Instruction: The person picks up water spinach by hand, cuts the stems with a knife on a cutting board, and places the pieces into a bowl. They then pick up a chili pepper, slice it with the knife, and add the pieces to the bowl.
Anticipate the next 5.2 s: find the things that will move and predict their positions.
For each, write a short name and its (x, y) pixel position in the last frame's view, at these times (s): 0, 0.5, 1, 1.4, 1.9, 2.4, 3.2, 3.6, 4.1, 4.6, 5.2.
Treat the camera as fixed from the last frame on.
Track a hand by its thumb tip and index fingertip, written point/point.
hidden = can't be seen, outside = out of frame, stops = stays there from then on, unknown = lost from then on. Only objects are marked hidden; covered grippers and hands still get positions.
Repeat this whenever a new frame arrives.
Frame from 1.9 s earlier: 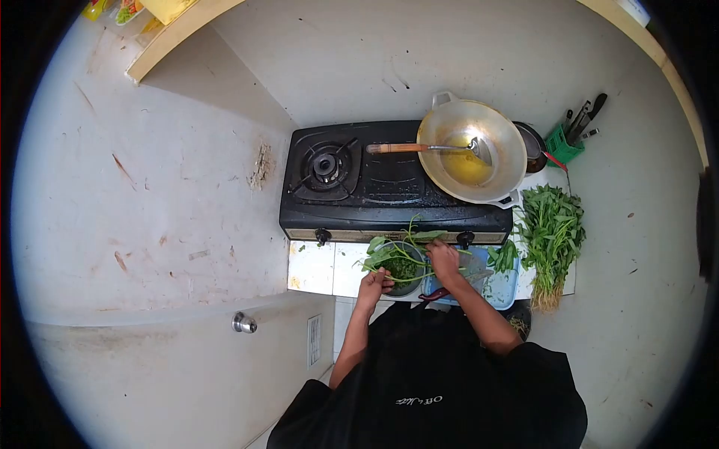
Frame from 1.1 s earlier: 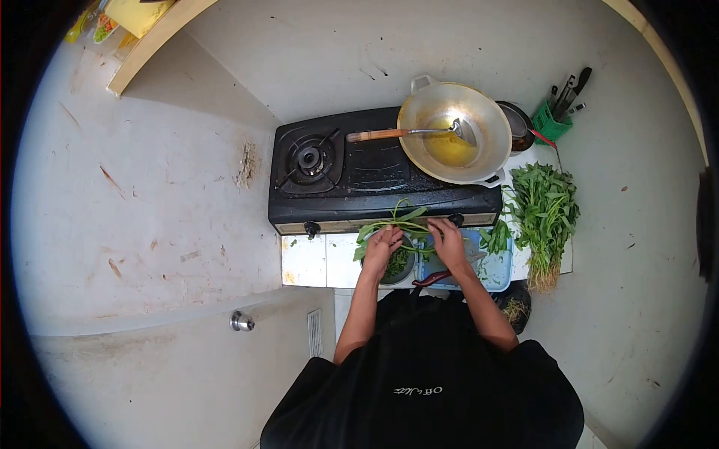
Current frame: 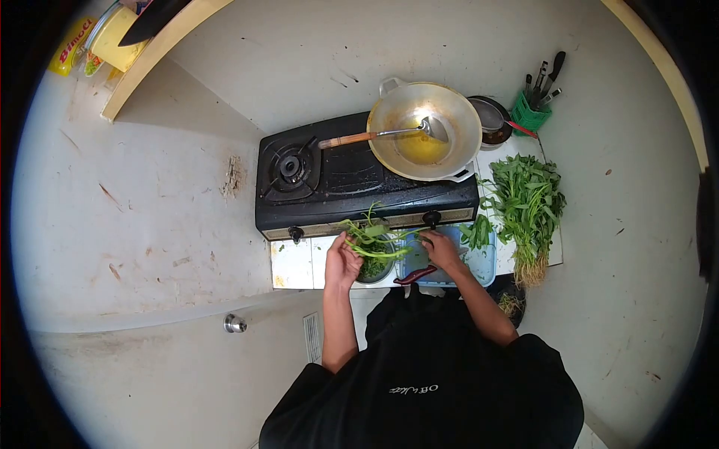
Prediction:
long water spinach stalk: (362, 245) (319, 244) (318, 254) (423, 224) (518, 247) (540, 254) (527, 250) (517, 250) (524, 256) (520, 248) (519, 255)
left hand: (342, 230)/(348, 236) (314, 228)/(314, 237) (306, 236)/(317, 247) (426, 228)/(434, 235) (515, 251)/(515, 249) (506, 254)/(504, 253) (525, 256)/(519, 263) (515, 253)/(511, 256) (495, 231)/(492, 237) (505, 254)/(501, 262) (521, 253)/(516, 258)
right hand: (425, 238)/(421, 231) (426, 243)/(425, 238) (424, 242)/(423, 236) (453, 245)/(445, 243) (514, 264)/(511, 260) (535, 273)/(533, 270) (523, 266)/(526, 259) (517, 265)/(522, 260) (521, 271)/(524, 265) (528, 271)/(523, 265) (522, 265)/(514, 264)

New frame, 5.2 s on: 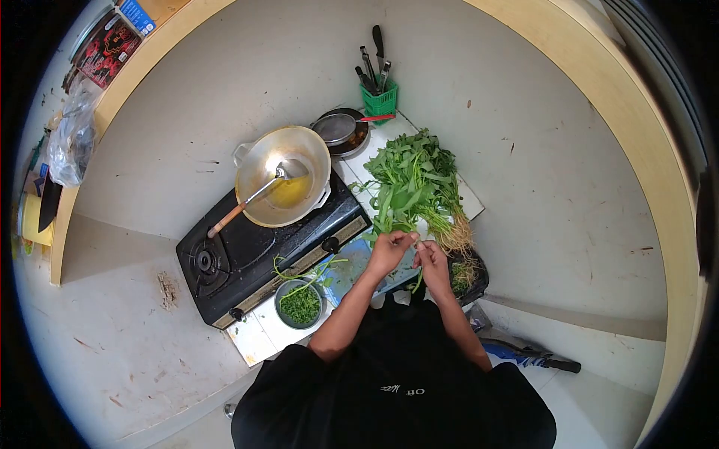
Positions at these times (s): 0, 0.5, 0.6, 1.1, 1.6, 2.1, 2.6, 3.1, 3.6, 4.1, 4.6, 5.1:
long water spinach stalk: (413, 235) (417, 234) (423, 234) (423, 233) (406, 233) (411, 233) (410, 233) (412, 235) (407, 237) (400, 238) (442, 234) (422, 236)
left hand: (413, 232)/(414, 238) (381, 224)/(388, 227) (381, 227)/(387, 232) (381, 231)/(378, 220) (377, 219)/(376, 215) (374, 222)/(375, 218) (401, 219)/(397, 229) (388, 220)/(367, 207) (394, 219)/(398, 229) (381, 208)/(388, 216) (385, 232)/(380, 237) (408, 224)/(414, 228)
right hand: (420, 242)/(414, 245) (420, 244)/(415, 250) (425, 244)/(418, 250) (425, 242)/(418, 246) (415, 246)/(409, 250) (418, 246)/(417, 246) (415, 248)/(417, 248) (422, 249)/(423, 248) (420, 250)/(422, 247) (410, 250)/(412, 247) (450, 244)/(449, 243) (428, 244)/(426, 241)

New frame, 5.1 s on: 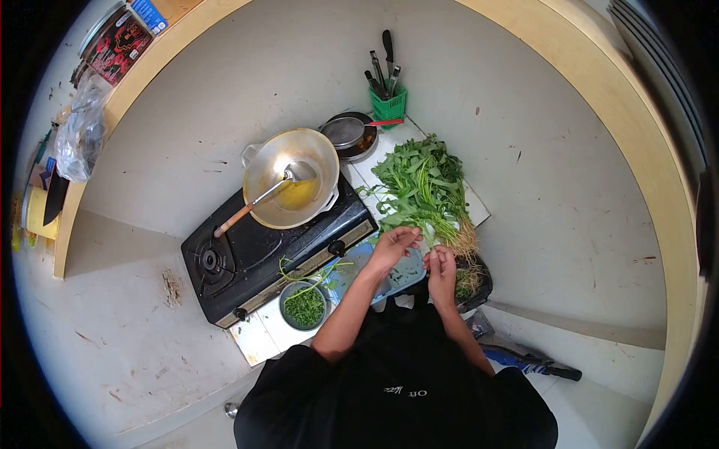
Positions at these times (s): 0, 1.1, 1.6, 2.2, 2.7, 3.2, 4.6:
long water spinach stalk: (428, 241) (420, 243) (444, 243) (416, 247) (419, 252) (437, 250) (432, 260)
left hand: (415, 229)/(421, 233) (379, 209)/(380, 216) (395, 230)/(387, 236) (396, 211)/(397, 223) (375, 209)/(373, 221) (389, 240)/(383, 244) (378, 229)/(385, 231)
right hand: (434, 249)/(432, 247) (441, 255)/(433, 256) (450, 251)/(443, 249) (427, 260)/(423, 256) (433, 263)/(429, 261) (444, 256)/(438, 253) (440, 272)/(437, 269)

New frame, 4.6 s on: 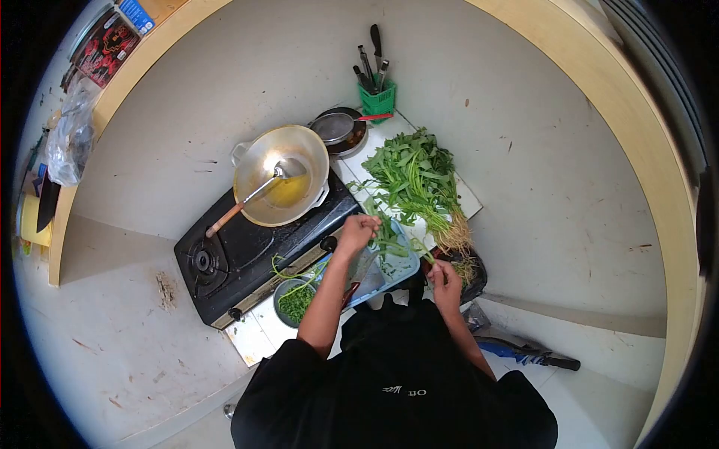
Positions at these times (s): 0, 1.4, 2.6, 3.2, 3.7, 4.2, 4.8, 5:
long water spinach stalk: (425, 253) (404, 246) (405, 250) (407, 249) (426, 271) (407, 268) (416, 268) (414, 266)
left hand: (370, 224)/(377, 226) (393, 228)/(400, 233) (400, 239)/(394, 249) (404, 235)/(398, 246) (385, 219)/(382, 230) (380, 235)/(375, 239) (391, 247)/(388, 256) (384, 242)/(386, 241)
right hand: (434, 265)/(431, 262) (411, 253)/(408, 249) (407, 252)/(408, 253) (409, 249)/(410, 254) (432, 242)/(427, 247) (441, 233)/(431, 236) (450, 230)/(442, 232) (449, 231)/(441, 235)

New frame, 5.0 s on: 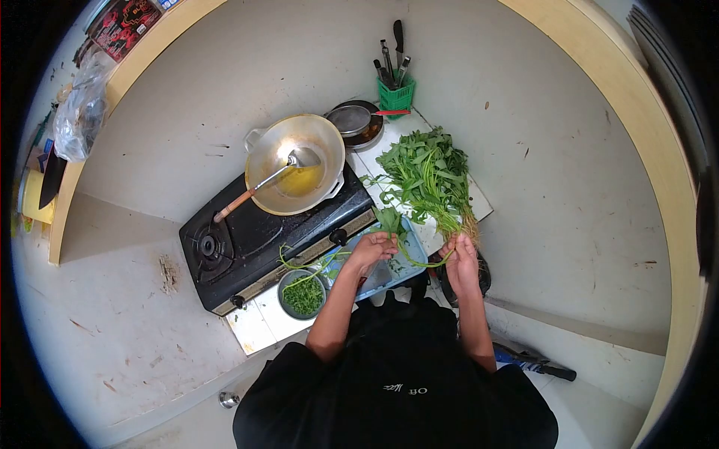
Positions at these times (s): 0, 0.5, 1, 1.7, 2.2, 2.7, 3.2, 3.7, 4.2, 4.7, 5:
long water spinach stalk: (424, 265) (421, 257) (405, 257) (283, 282) (315, 278) (321, 265) (332, 273) (327, 271) (329, 270) (327, 275) (326, 268)
left hand: (395, 238)/(397, 238) (385, 240)/(388, 237) (398, 270)/(399, 263) (284, 286)/(292, 281) (313, 283)/(320, 292) (313, 278)/(307, 268) (324, 271)/(319, 263) (314, 279)/(314, 274) (312, 282)/(313, 279) (281, 271)/(280, 262) (302, 277)/(305, 273)
right hand: (462, 232)/(454, 236) (464, 232)/(456, 236) (435, 230)/(428, 227) (339, 276)/(340, 271) (338, 255)/(337, 255) (342, 257)/(344, 246) (337, 275)/(342, 278) (336, 265)/(337, 265) (341, 264)/(341, 263) (343, 261)/(344, 260) (339, 259)/(336, 257)

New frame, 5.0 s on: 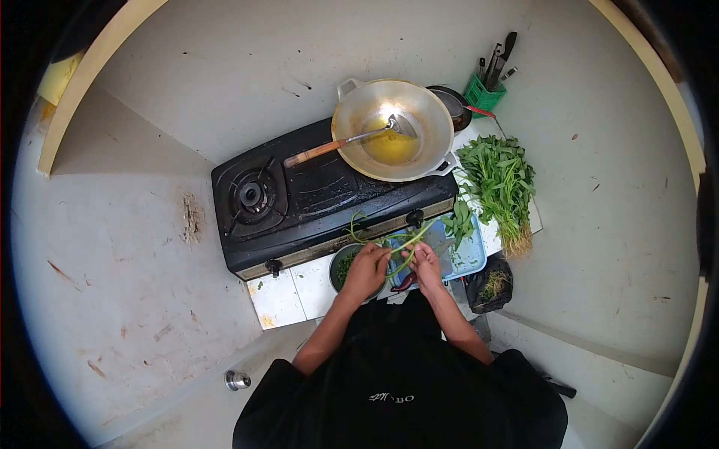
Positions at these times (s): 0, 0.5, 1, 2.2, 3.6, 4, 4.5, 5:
long water spinach stalk: (408, 248) (407, 247) (403, 248) (412, 255) (436, 248) stops
knife with red and black handle: (410, 280) (410, 280) (410, 280) (439, 266) (459, 267) (456, 267) (455, 271) (452, 272)
left hand: (387, 254)/(390, 249) (392, 265)/(391, 259) (400, 263)/(397, 267) (403, 263)/(404, 263) (430, 258)/(429, 250) (435, 262)/(429, 257) (432, 258)/(431, 253) (429, 259)/(428, 256)
right hand: (418, 242)/(412, 239) (413, 244)/(408, 241) (407, 246)/(409, 240) (428, 278)/(430, 276) (464, 284)/(469, 277) (461, 286)/(464, 278) (462, 288)/(463, 279) (458, 289)/(459, 280)

